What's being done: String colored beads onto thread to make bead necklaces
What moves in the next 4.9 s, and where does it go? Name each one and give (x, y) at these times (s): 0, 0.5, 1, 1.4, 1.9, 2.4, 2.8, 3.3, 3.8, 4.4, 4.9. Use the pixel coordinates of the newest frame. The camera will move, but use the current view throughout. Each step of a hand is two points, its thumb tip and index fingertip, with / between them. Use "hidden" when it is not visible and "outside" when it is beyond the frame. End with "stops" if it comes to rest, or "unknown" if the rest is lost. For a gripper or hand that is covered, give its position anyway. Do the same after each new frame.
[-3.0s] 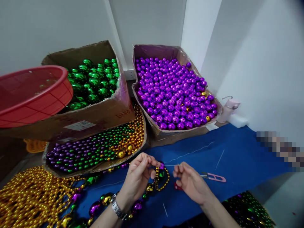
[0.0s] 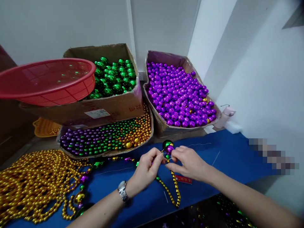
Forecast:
purple, green and gold bead necklace: (131, 171) (134, 170) (136, 168) (136, 167) (136, 167) (130, 163) (130, 163) (132, 172) (129, 167) (129, 170) (125, 170)
left hand: (163, 154)/(164, 162) (158, 143)/(159, 149) (157, 143)/(159, 149) (158, 144)/(161, 149) (169, 148)/(170, 155) (171, 151)/(167, 158) (163, 147)/(161, 154) (163, 169)/(164, 174) (157, 158)/(157, 164) (155, 163)/(158, 167) (150, 159)/(152, 165)
right hand: (169, 164)/(176, 164) (172, 157)/(171, 161) (172, 155)/(172, 155) (168, 157)/(165, 158) (177, 160)/(174, 157) (172, 157)/(168, 153) (167, 183)/(167, 166) (166, 160)/(164, 163) (189, 145)/(192, 137) (165, 155)/(163, 158) (162, 156)/(162, 159)

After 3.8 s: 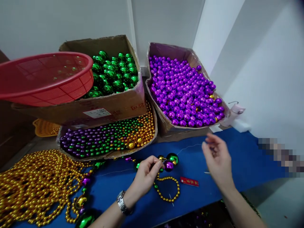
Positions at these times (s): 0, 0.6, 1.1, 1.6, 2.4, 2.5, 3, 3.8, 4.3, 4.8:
purple, green and gold bead necklace: (133, 172) (133, 176) (128, 175) (127, 173) (131, 174) (131, 174) (127, 168) (131, 172) stops
left hand: (163, 162)/(163, 168) (161, 168)/(164, 172) (155, 163)/(157, 169) (158, 166)/(158, 165) (158, 169)/(164, 170) (163, 174)/(166, 169) (143, 163)/(144, 169) (152, 160)/(150, 170) (162, 161)/(165, 166) (161, 161)/(162, 167)
right hand: (198, 147)/(201, 139) (172, 159)/(169, 162) (168, 159)/(167, 162) (165, 163)/(163, 166) (167, 162)/(168, 171) (167, 162)/(166, 170) (182, 158)/(181, 165) (179, 161)/(182, 172) (173, 163)/(170, 166) (169, 166)/(164, 164)

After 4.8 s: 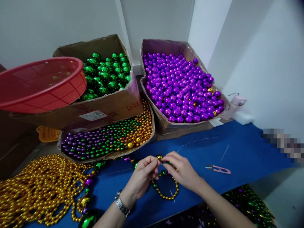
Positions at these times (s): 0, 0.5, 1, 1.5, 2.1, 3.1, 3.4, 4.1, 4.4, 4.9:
purple, green and gold bead necklace: (130, 171) (130, 171) (129, 173) (129, 173) (129, 172) (129, 173) (129, 173) (131, 173) (130, 172) (135, 175)
left hand: (158, 160)/(159, 166) (158, 158)/(160, 163) (158, 162)/(160, 167) (158, 161)/(160, 165) (161, 160)/(162, 165) (159, 161)/(160, 165) (155, 163)/(155, 169) (154, 165)/(151, 173) (158, 163)/(159, 171) (176, 173)/(175, 166)
right hand: (166, 164)/(161, 162) (167, 168)/(162, 166) (164, 167)/(162, 172) (166, 169)/(164, 173) (169, 166)/(169, 169) (168, 170)/(168, 175) (183, 157)/(178, 164) (182, 161)/(185, 170) (167, 172)/(165, 170) (170, 149)/(169, 156)

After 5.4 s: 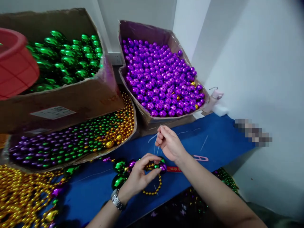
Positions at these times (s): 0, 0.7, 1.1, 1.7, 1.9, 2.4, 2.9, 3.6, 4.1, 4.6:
purple, green and gold bead necklace: (119, 174) (121, 168) (119, 167) (119, 166) (120, 165) (117, 161) (118, 166) (117, 167) (115, 168) (107, 179)
pink thread snips: (199, 158) (180, 157) (165, 154) (161, 159) (167, 153) (189, 154) stops
red lighter: (174, 169) (174, 169) (174, 169) (174, 169) (174, 169) (170, 169) (166, 159) (163, 159) (177, 159) (185, 159)
white thread offcut: hidden hidden hidden hidden hidden (156, 144) (157, 146) (154, 146) (156, 146) (150, 148)
left hand: (159, 169)/(161, 161) (158, 165)/(159, 154) (155, 164)/(155, 150) (158, 164)/(159, 151) (155, 162)/(156, 148) (147, 166)/(150, 147) (158, 169)/(160, 147) (157, 169)/(158, 146) (157, 157)/(155, 139) (153, 160)/(153, 140)
right hand: (161, 126)/(159, 132) (181, 156)/(176, 158) (164, 156)/(162, 160) (160, 159)/(157, 162) (168, 154)/(164, 155) (172, 172)/(169, 165) (164, 162)/(165, 162) (158, 159)/(161, 160) (175, 159)/(174, 156) (160, 162)/(155, 148)

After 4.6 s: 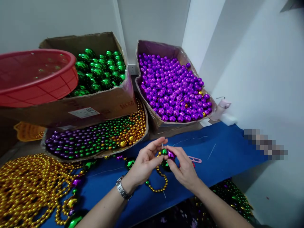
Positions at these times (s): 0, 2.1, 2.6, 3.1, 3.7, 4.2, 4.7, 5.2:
white thread offcut: (163, 146) hidden hidden hidden (154, 160) (169, 173) hidden hidden

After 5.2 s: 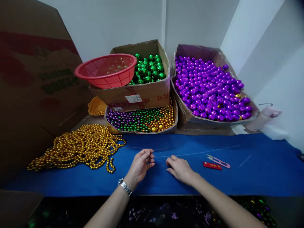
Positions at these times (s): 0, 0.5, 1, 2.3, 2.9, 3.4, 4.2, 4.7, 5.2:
gold bead strand with thread: (111, 166) (111, 166) (110, 165) (105, 181) (114, 176) stops
left hand: (152, 152)/(152, 152) (148, 153)/(148, 153) (145, 153)/(143, 152) (171, 154)/(170, 158) (164, 159)/(166, 159) (164, 160)/(164, 165) (164, 165)/(163, 170) (161, 164)/(165, 166) (162, 161)/(164, 165)
right hand: (168, 169)/(168, 167) (164, 155)/(164, 157) (163, 151)/(163, 148) (187, 151)/(182, 151) (170, 165)/(162, 154) (167, 172)/(160, 161) (167, 161)/(161, 158) (166, 163)/(162, 163) (165, 161)/(162, 163)

